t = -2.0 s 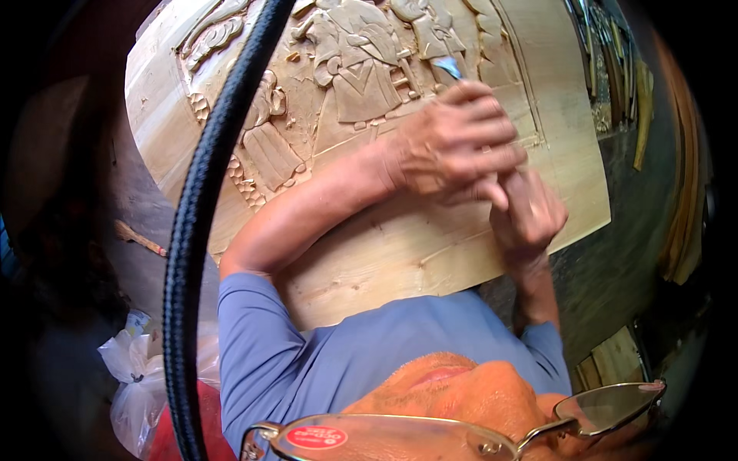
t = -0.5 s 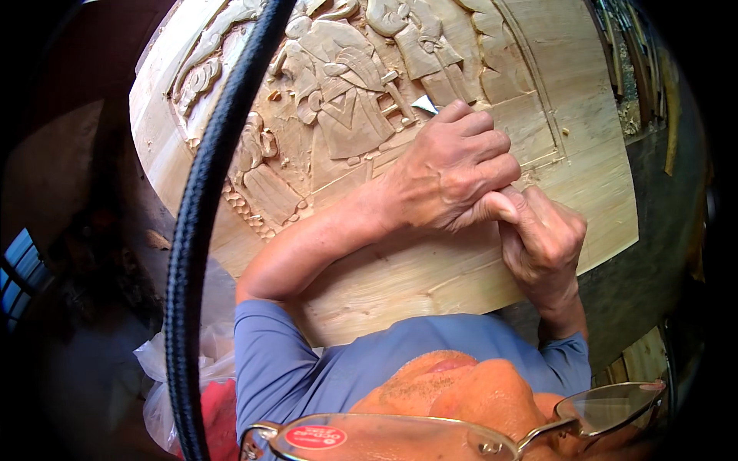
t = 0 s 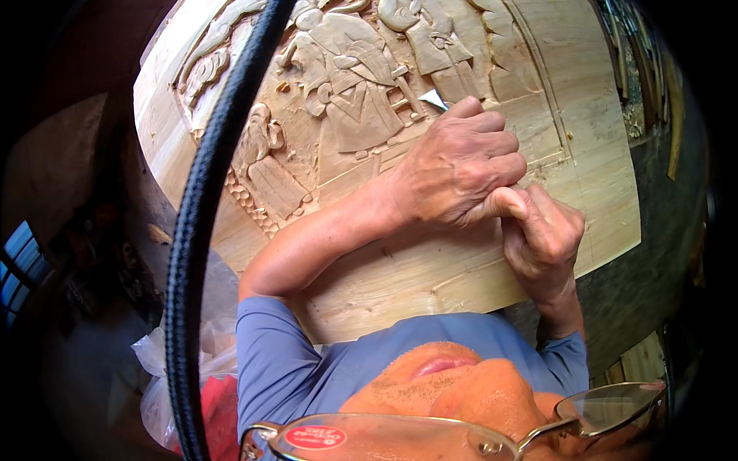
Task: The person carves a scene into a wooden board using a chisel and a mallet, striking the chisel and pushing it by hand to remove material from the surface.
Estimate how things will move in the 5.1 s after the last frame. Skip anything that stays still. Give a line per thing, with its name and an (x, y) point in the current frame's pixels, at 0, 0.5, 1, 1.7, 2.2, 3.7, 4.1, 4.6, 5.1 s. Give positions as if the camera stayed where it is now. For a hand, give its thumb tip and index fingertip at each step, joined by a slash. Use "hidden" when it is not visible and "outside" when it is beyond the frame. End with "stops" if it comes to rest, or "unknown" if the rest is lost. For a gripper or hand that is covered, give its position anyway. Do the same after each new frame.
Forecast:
left hand: (530, 226)/(487, 181) (516, 242)/(491, 186) (520, 237)/(476, 187) (514, 248)/(475, 188) (525, 239)/(473, 186) (525, 210)/(468, 177) (530, 214)/(471, 180) (522, 216)/(468, 174) (525, 213)/(482, 170)
right hand: (510, 200)/(502, 189) (508, 214)/(501, 201) (492, 202)/(495, 214) (488, 210)/(486, 212) (479, 208)/(482, 214) (476, 206)/(478, 212) (479, 203)/(480, 206) (482, 198)/(473, 190) (494, 192)/(491, 189)

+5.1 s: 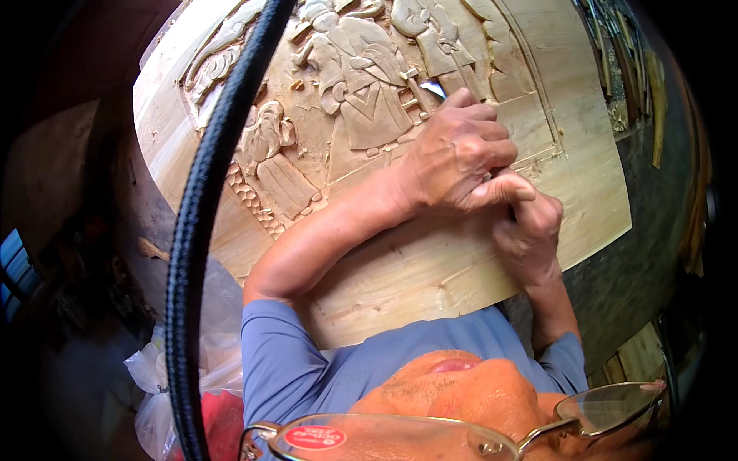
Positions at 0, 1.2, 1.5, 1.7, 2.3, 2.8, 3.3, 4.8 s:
bent flat-tipped chisel with wooden handle: (477, 145) (557, 146) (535, 153) (504, 212) (481, 244) (390, 163) (392, 169) hidden
narrow chisel with long light-brown handle: hidden hidden hidden hidden (389, 228) (445, 181) stops
left hand: (526, 201)/(483, 165) (509, 262)/(504, 207) (506, 181)/(529, 142) (481, 193)/(498, 170) (402, 248)/(387, 230) (244, 306)/(274, 250) (335, 256)/(352, 161) (409, 73)/(395, 68)
right hand: (493, 186)/(492, 183) (561, 170)/(571, 148) (543, 187)/(542, 158) (484, 274)/(486, 240) (411, 269)/(382, 270) (326, 269)/(355, 216) (336, 257)/(350, 223) outside/(287, 11)

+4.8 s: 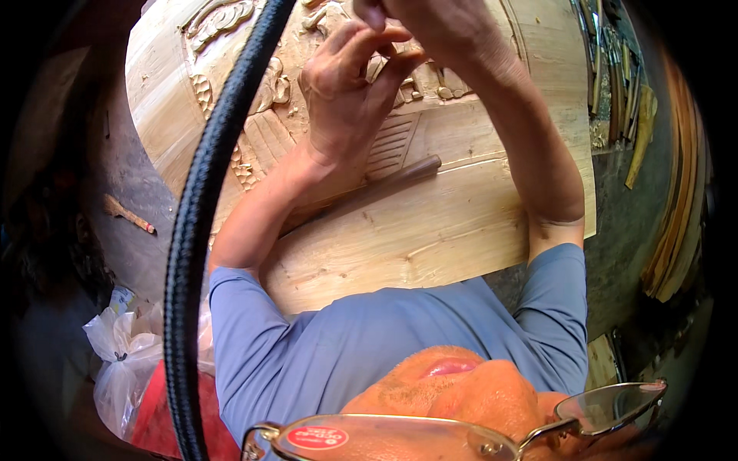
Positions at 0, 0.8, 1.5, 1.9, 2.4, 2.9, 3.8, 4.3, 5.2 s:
bent flat-tipped chisel with wooden handle: hidden (389, 148) (389, 152) (394, 155) (394, 155) (403, 147) (411, 152) (415, 145) (416, 132)
left hand: (415, 53)/(403, 46) (395, 130)/(407, 105) (290, 275)/(346, 140) (355, 302)/(355, 148) (373, 251)/(355, 141) (378, 263)/(366, 141) (381, 268)/(375, 148) (384, 263)/(384, 145) (373, 250)/(369, 119)
right hand: outside (316, 252)/(362, 201) (312, 236)/(348, 199) (323, 233)/(362, 204) (330, 212)/(360, 200) (334, 208)/(370, 199) (355, 215)/(379, 207) (360, 207)/(384, 200) (358, 188)/(384, 184)

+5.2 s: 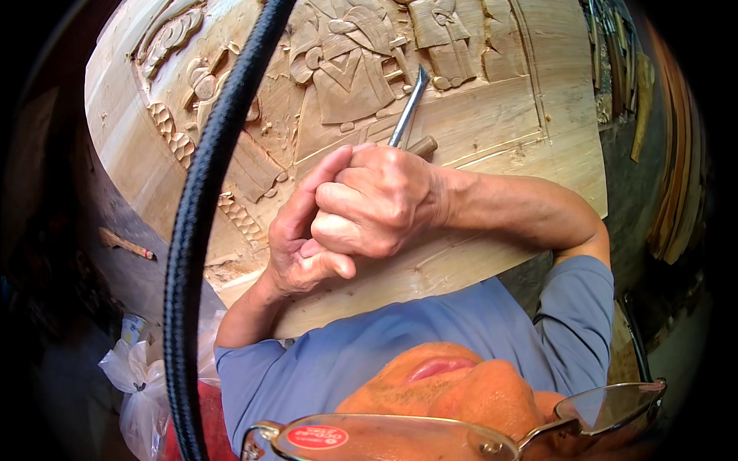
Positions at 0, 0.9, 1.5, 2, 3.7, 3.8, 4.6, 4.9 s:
bent flat-tipped chisel with wooden handle: (386, 153) (382, 141) (385, 173) (505, 187) (647, 112) (644, 113) (590, 91) hidden
narrow chisel with long light-brown handle: (417, 151) (417, 151) (417, 151) (372, 174) (426, 230) (425, 230) (431, 239) (434, 235)
left hand: (352, 296)/(333, 146) (333, 257)/(315, 135) (219, 249)/(313, 134) (373, 197)/(368, 168) (408, 235)/(418, 216) (406, 235)/(416, 218) (414, 243)/(428, 222) (419, 239)/(432, 219)
right hand: (334, 223)/(359, 217) (313, 211)/(343, 200) (302, 242)/(347, 234) (424, 218)/(467, 205) (658, 117)/(653, 116) (652, 116)/(648, 115) (590, 93)/(593, 83) (591, 89)/(594, 78)

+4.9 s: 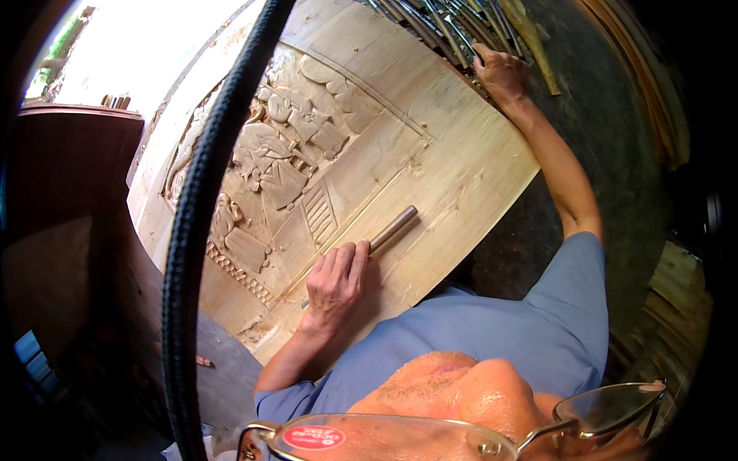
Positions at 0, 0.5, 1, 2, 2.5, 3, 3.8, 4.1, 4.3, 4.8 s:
narrow chisel with long light-brown handle: (367, 250) (402, 215) (426, 186) (399, 173) stops
left hand: (364, 258)/(363, 240) (396, 226)/(398, 204) (423, 200)/(425, 181) (371, 278)/(351, 250) (329, 305)/(322, 285) (291, 293)/(280, 277) (273, 269)/(261, 250) (272, 271)/(260, 253) (276, 265)/(263, 249) (277, 265)/(264, 248)
right hand: (476, 57)/(473, 45) (495, 35)/(496, 35) (488, 30)/(488, 27) (446, 40)/(453, 38) (441, 40)/(437, 33) (424, 46)/(417, 39) (394, 21)/(362, 25) (387, 24)/(376, 38) (401, 17)/(386, 28) (529, 22)/(541, 9)

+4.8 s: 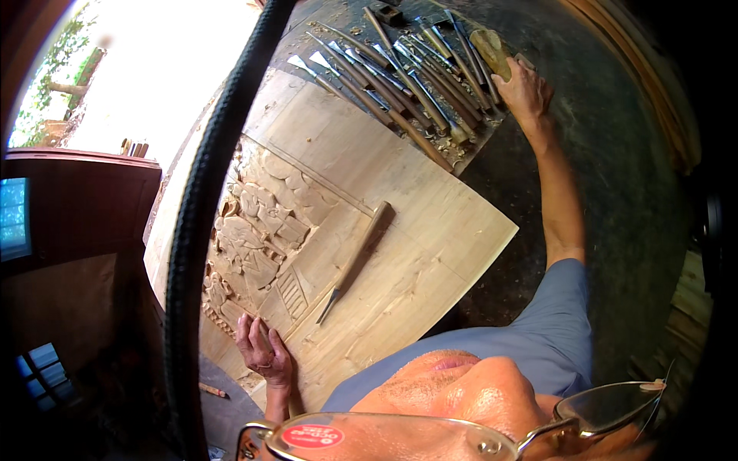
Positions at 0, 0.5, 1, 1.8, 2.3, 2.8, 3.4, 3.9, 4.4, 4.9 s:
narrow chisel with long light-brown handle: (359, 262) (359, 262) (359, 262) (359, 262) (359, 262) (359, 262) (353, 259) (332, 298) (304, 332) (299, 333)
wide chisel with dark handle: (470, 52) (470, 52) (472, 48) (453, 22) (437, 1) (429, 5) (306, 316) (299, 310) (339, 268) (410, 240)
left hand: (269, 333)/(256, 319) (268, 332)/(255, 318) (269, 331)/(257, 318) (269, 332)/(256, 317) (272, 327)/(260, 313) (275, 321)/(261, 310) (333, 295)/(326, 298) (308, 328)/(305, 328) (283, 365)/(279, 364) (283, 367)/(280, 366)
right hand: (497, 72)/(508, 53) (480, 60)/(484, 53) (466, 54)/(475, 58) (463, 47)/(476, 46) outside outside (399, 313)/(393, 290) (390, 301)/(391, 273) (443, 247)/(429, 240) (462, 228)/(465, 227)

